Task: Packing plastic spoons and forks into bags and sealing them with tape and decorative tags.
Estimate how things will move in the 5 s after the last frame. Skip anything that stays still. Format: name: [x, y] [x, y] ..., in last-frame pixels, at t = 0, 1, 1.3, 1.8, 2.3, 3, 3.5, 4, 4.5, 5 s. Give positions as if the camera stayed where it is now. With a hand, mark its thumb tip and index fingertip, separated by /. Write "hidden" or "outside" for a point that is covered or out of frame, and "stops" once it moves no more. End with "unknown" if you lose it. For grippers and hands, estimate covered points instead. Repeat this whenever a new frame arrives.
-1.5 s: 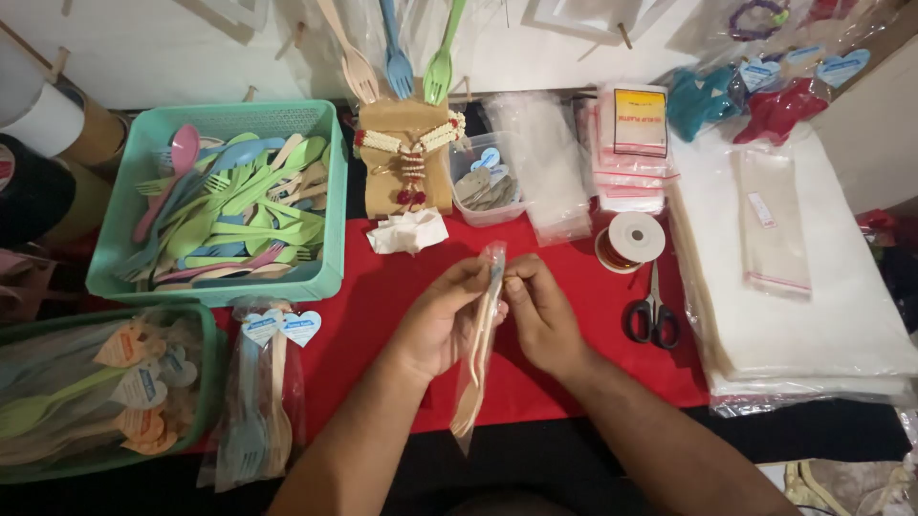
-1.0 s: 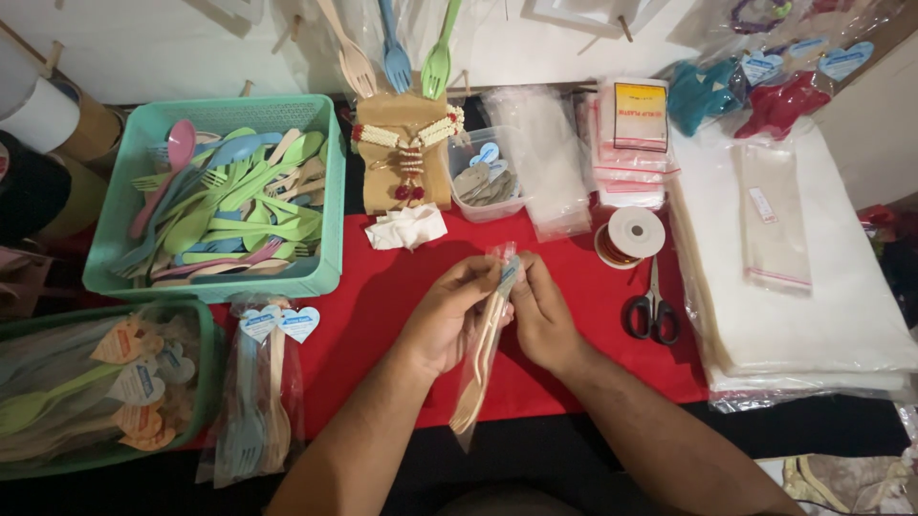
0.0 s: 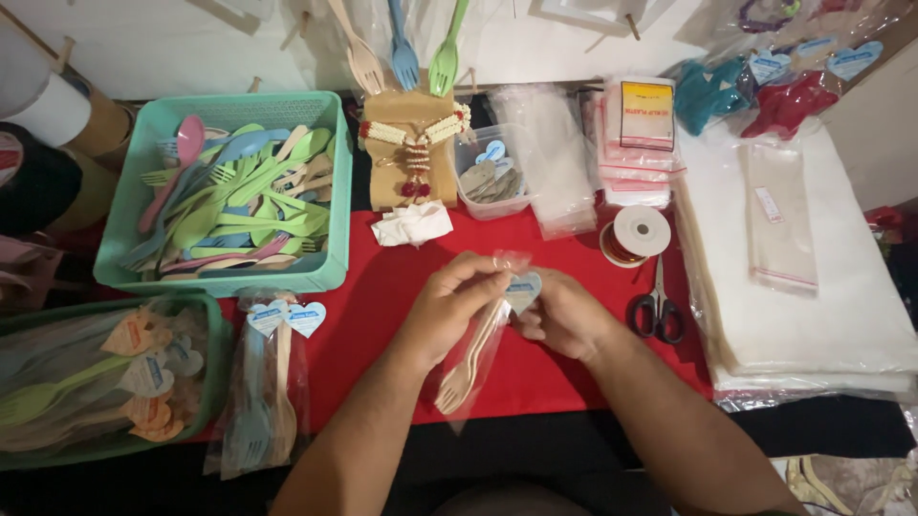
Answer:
clear bag of beige cutlery with blue heart tag: [479, 341] [480, 338] [477, 329] [487, 326] [491, 331] [487, 340] [482, 339] [482, 343] [478, 329] [484, 322]
left hand: [500, 278]/[510, 271] [500, 272]/[511, 264] [482, 257]/[491, 249] [488, 255]/[503, 248] [501, 270]/[500, 265] [494, 258]/[505, 263] [476, 250]/[493, 264] [476, 256]/[489, 264] [469, 246]/[489, 252] [485, 261]/[490, 252]
right hand: [519, 273]/[509, 286] [528, 265]/[526, 289] [520, 267]/[514, 265] [518, 269]/[509, 268] [555, 242]/[509, 244] [522, 261]/[514, 263] [529, 264]/[518, 267] [528, 262]/[517, 269] [510, 270]/[492, 267] [497, 291]/[488, 267]

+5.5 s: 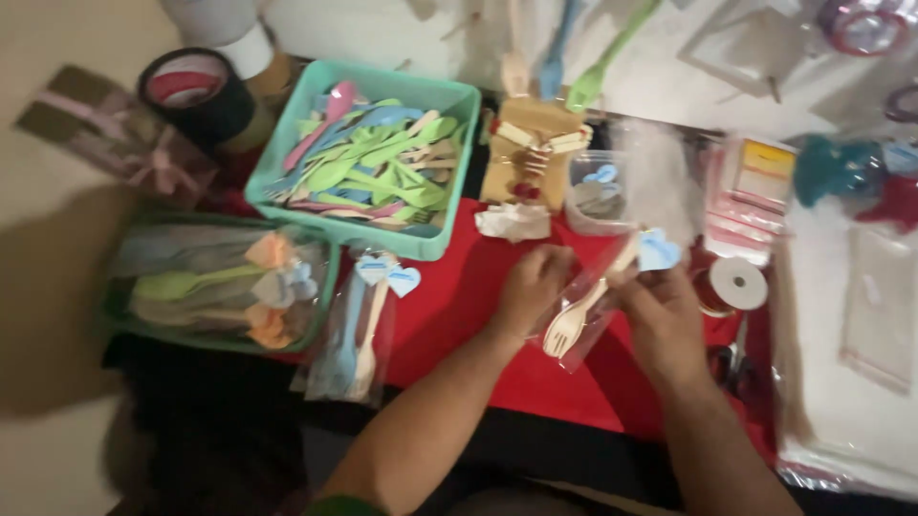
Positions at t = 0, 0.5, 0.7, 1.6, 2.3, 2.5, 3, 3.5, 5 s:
clear bag of beige cutlery with blue heart tag: [595, 294] [399, 330] [396, 329] [406, 333] stops
left hand: [566, 254]/[571, 261] [616, 298]/[601, 299] [621, 310]/[613, 306] [623, 306]/[618, 292] [614, 277]/[607, 259] [552, 194]/[545, 175] [416, 207]/[427, 190] [390, 190]/[411, 182] [571, 299]/[583, 275]
right hand: [620, 281]/[628, 255] [397, 304]/[405, 286] [395, 300]/[407, 298] [474, 285]/[499, 271] [632, 279]/[626, 279] [624, 280]/[622, 280] [619, 282]/[616, 283] [620, 281]/[617, 283] [646, 274]/[644, 281]

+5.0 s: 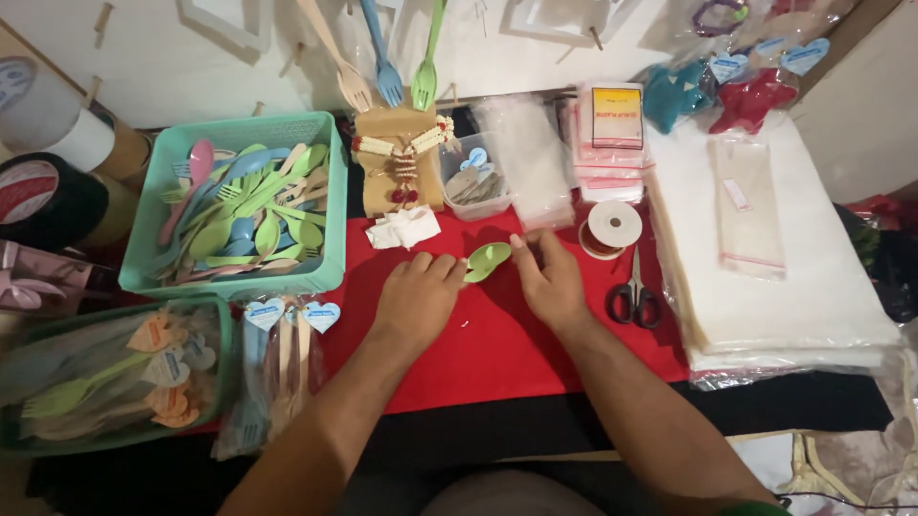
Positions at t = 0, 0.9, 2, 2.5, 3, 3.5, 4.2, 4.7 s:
white tissue: [403, 228] [429, 227] [489, 261] [496, 270] [493, 271] [490, 278] [502, 266] [551, 228]
green plastic spoon: [468, 264] [443, 258] stops
left hand: [455, 289]/[460, 262] [418, 237]/[409, 226] [478, 259]/[485, 242] [466, 265]/[477, 249] [473, 275]/[476, 256] [461, 266]/[461, 238] [485, 275]/[475, 247] [464, 282]/[461, 273]
right hand: [515, 243]/[518, 250] [512, 244]/[517, 252] [522, 249]/[511, 238] [522, 261]/[510, 253] [517, 264]/[510, 260] [509, 276]/[508, 261] [517, 254]/[508, 251] [564, 223]/[557, 221]

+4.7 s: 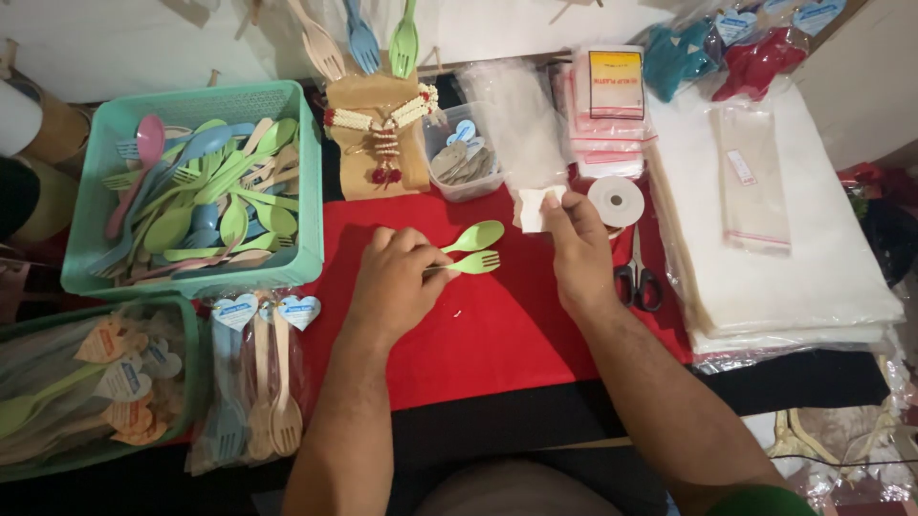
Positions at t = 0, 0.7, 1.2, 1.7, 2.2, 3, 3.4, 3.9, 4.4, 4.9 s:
white tissue: [541, 209] [510, 228] [509, 229] [502, 231] [521, 223] [539, 211] [547, 206] [549, 205] [512, 221] [552, 209]
green plastic fork: [445, 267] [480, 222] [488, 218] [511, 220] [520, 240] [497, 255] [431, 238] [432, 226] stops
green plastic spoon: [453, 247] [453, 247] [453, 247] [453, 247] [453, 247] [453, 247] [453, 247] [440, 259] [495, 242] [528, 247]
left hand: [450, 269]/[446, 260] [479, 250]/[480, 221] [482, 249]/[482, 221] [502, 259]/[487, 239] [505, 269]/[507, 275] [479, 271]/[479, 280] [411, 240]/[408, 236] [448, 263]/[431, 256] [488, 256]/[482, 254] [518, 277]/[504, 274]
right hand: [554, 203]/[547, 201] [528, 227]/[514, 221] [527, 228]/[511, 218] [513, 229]/[493, 215] [535, 216]/[512, 213] [545, 209]/[537, 199] [555, 204]/[546, 194] [558, 202]/[543, 187] [521, 228]/[508, 213] [557, 208]/[541, 205]

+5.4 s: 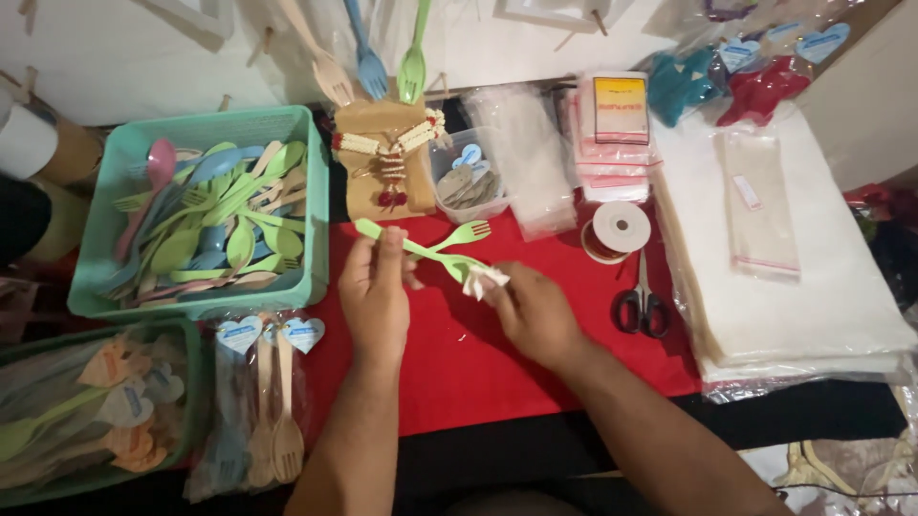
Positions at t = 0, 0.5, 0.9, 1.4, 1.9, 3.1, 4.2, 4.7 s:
white tissue: [483, 281] [462, 318] [472, 295] [536, 243] [559, 224] [568, 220] [482, 279] [470, 284]
green plastic spoon: [423, 251] [447, 288] [429, 270] [478, 275] [514, 278] [502, 291] [471, 319] [471, 319]
left hand: [393, 233]/[408, 240] [442, 253]/[445, 271] [407, 241]/[417, 260] [443, 273]/[442, 288] [488, 288]/[498, 277] [474, 294]/[475, 294] [469, 277]/[476, 271] [462, 274]/[463, 250]
right hand: [489, 287]/[493, 273] [466, 317]/[465, 312] [478, 299]/[480, 291] [534, 242]/[541, 235] [562, 222]/[546, 218] [572, 218]/[557, 213] [481, 288]/[495, 279] [488, 294]/[495, 281]

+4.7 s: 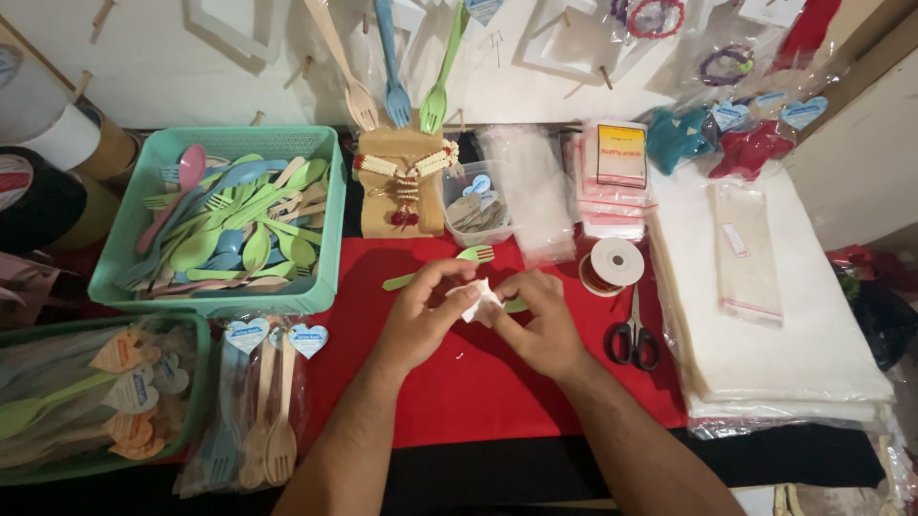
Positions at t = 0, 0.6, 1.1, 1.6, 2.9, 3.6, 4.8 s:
white tissue: [476, 301] [473, 300] [401, 256] [392, 244] stops
green plastic fork: [438, 268] [438, 268] [438, 268] [438, 268] [475, 305] [482, 305] [500, 324]
left hand: [470, 291]/[472, 269] [472, 295]/[480, 277] [383, 240]/[383, 232] [396, 249]/[374, 224] [469, 314]/[472, 300] [484, 313]/[474, 305] [499, 293]/[503, 299]
right hand: [492, 312]/[500, 300] [489, 309]/[493, 294] [533, 270]/[537, 268] [532, 268]/[536, 266] [573, 259]/[568, 261] [570, 261]/[568, 265] [582, 232]/[592, 238]

